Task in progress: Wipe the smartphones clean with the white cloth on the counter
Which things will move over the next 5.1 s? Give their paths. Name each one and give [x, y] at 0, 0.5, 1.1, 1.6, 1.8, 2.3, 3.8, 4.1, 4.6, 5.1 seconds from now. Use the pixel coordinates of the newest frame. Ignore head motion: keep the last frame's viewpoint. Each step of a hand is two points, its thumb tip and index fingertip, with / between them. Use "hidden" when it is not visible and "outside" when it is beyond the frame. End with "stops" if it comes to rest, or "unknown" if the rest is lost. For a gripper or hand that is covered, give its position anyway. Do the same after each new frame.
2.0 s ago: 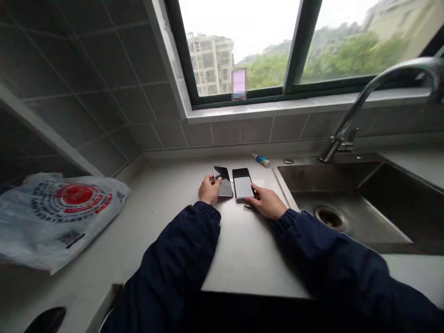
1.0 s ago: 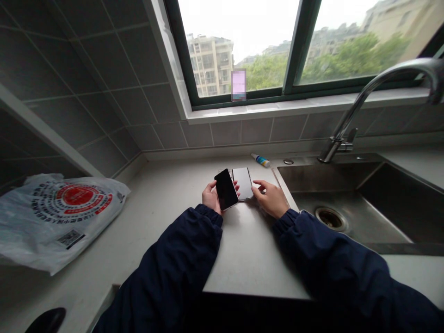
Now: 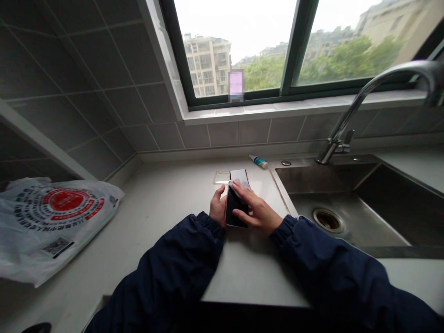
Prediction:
small white cloth: [237, 187] [235, 188] [232, 186] [235, 185] [236, 186] [230, 197] [231, 190] [231, 190] [235, 185] [235, 184]
left hand: [226, 185]/[246, 187] [222, 184]/[242, 185] [227, 182]/[248, 184] [229, 185]/[251, 186] [229, 185]/[252, 186] [214, 182]/[243, 189] [219, 183]/[245, 182] stops
right hand: [237, 209]/[233, 183] [245, 199]/[236, 191] [236, 207]/[232, 185] [237, 205]/[233, 181] [236, 206]/[232, 183] [228, 227]/[220, 211] [234, 210]/[227, 192] [234, 208]/[227, 193] [237, 201]/[233, 186] [237, 201]/[235, 185]

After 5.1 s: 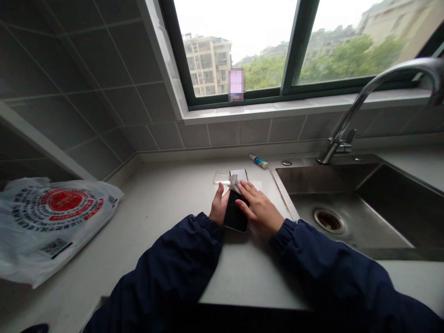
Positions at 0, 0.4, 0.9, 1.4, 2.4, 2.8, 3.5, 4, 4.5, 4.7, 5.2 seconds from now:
smartphone with light rounded frame: [237, 209] [234, 204] [229, 199] stops
small white cloth: [235, 184] [232, 190] [230, 204] [230, 208] [230, 199] stops
left hand: [222, 182]/[244, 180] [217, 182]/[241, 182] [212, 182]/[237, 181] [209, 182]/[233, 181] [208, 181]/[235, 183] [209, 181]/[236, 181] stops
right hand: [237, 202]/[235, 185] [238, 201]/[233, 191] [235, 211]/[228, 210] [228, 229]/[219, 210] [227, 235]/[218, 210] [227, 230]/[218, 210] stops

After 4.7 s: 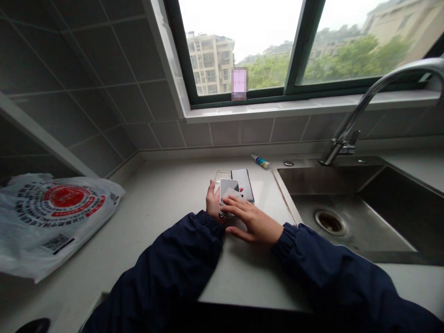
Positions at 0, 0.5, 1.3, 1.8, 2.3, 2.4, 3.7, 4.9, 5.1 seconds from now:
smartphone with light rounded frame: [230, 199] [229, 198] [232, 200] [238, 212] [237, 211] [236, 210] [232, 203] stops
small white cloth: [232, 199] [231, 198] [232, 195] [239, 187] [235, 190] [235, 192] [226, 208] [229, 204] [229, 203]
left hand: [213, 181]/[237, 180] [213, 181]/[237, 180] [214, 180]/[239, 181] [230, 188]/[246, 182] [224, 184]/[247, 183] [220, 183]/[249, 185] [210, 182]/[245, 190] [214, 182]/[244, 189] [214, 183]/[243, 187]

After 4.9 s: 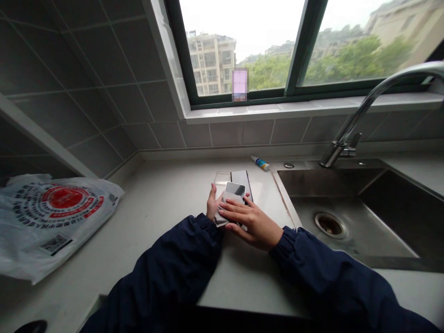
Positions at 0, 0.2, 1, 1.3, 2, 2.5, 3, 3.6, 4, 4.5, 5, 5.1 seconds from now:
small white cloth: [228, 206] [227, 206] [227, 204] [231, 199] [240, 190] [237, 188] [238, 188] [238, 189] [237, 191] [236, 198] [236, 203] [237, 199]
left hand: [213, 184]/[243, 191] [213, 184]/[242, 189] [217, 184]/[240, 187] [219, 183]/[241, 185] [223, 182]/[242, 181] [226, 182]/[246, 182] [226, 183]/[245, 183] [225, 183]/[247, 184] [226, 183]/[246, 181] [218, 182]/[241, 183] stops
right hand: [228, 226]/[217, 212] [228, 226]/[216, 212] [229, 219]/[218, 211] [233, 215]/[222, 207] [240, 202]/[231, 192] [241, 198]/[235, 185] [242, 198]/[236, 186] [243, 198]/[237, 187] [241, 202]/[236, 189] [235, 215]/[227, 200] [241, 204]/[233, 203] [242, 201]/[234, 195]

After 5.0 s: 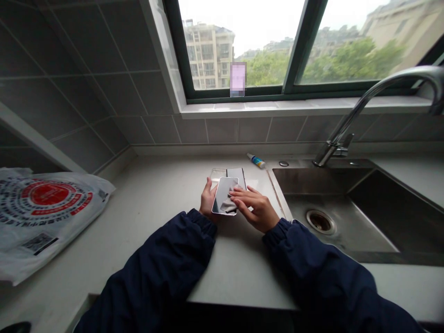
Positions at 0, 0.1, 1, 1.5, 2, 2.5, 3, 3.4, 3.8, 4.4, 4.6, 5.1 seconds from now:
smartphone with light rounded frame: [225, 196] [227, 198] [227, 197] [228, 198] [230, 199] [232, 209] [225, 198] [222, 193] [208, 185] [207, 186] [207, 186] [213, 185]
small white cloth: [231, 201] [233, 196] [230, 201] [230, 201] [225, 203] [232, 188] [216, 211] [219, 215] [223, 211] [228, 205] [233, 206] [237, 206]
left hand: [211, 178]/[233, 179] [213, 178]/[235, 180] [211, 178]/[236, 179] [211, 178]/[235, 178] [210, 178]/[234, 179] [218, 179]/[242, 179] [201, 178]/[229, 180] [199, 177]/[228, 177] [187, 176]/[210, 174] [198, 176]/[205, 176] [203, 177]/[205, 176] [209, 175]/[208, 174]
right hand: [236, 201]/[228, 200] [237, 199]/[229, 192] [229, 215]/[219, 212] [232, 207]/[224, 201] [227, 216]/[217, 204] [231, 204]/[228, 184] [221, 226]/[210, 211] [227, 215]/[216, 215] [230, 211]/[220, 208] [237, 207]/[226, 200] [240, 204]/[231, 197] [242, 198]/[235, 193]

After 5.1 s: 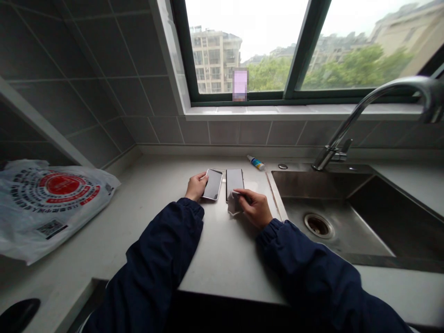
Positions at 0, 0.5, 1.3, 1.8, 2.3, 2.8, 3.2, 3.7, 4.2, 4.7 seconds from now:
smartphone with dark square frame: [235, 183] [235, 183] [235, 183] [235, 183] [235, 183] [234, 183] [235, 184] [231, 181] [226, 188] [234, 196]
small white cloth: [234, 203] [241, 199] [244, 197] [245, 197] [248, 197] [246, 204] [245, 201] [245, 196] [244, 203] [266, 176]
left hand: [210, 174]/[208, 173] [215, 179]/[208, 168] [220, 188]/[210, 170] [221, 186]/[211, 170] [239, 193]/[236, 179] [238, 189]/[235, 177] [233, 186]/[232, 176] [224, 179]/[226, 171] [215, 176]/[234, 175] [226, 183]/[243, 183]
right hand: [239, 196]/[233, 192] [244, 190]/[241, 188] [246, 187]/[243, 185] [248, 186]/[245, 184] [251, 185]/[247, 185] [243, 191]/[240, 192] [241, 193]/[239, 192] [241, 189]/[239, 188] [238, 196]/[236, 194] [267, 174]/[266, 171]

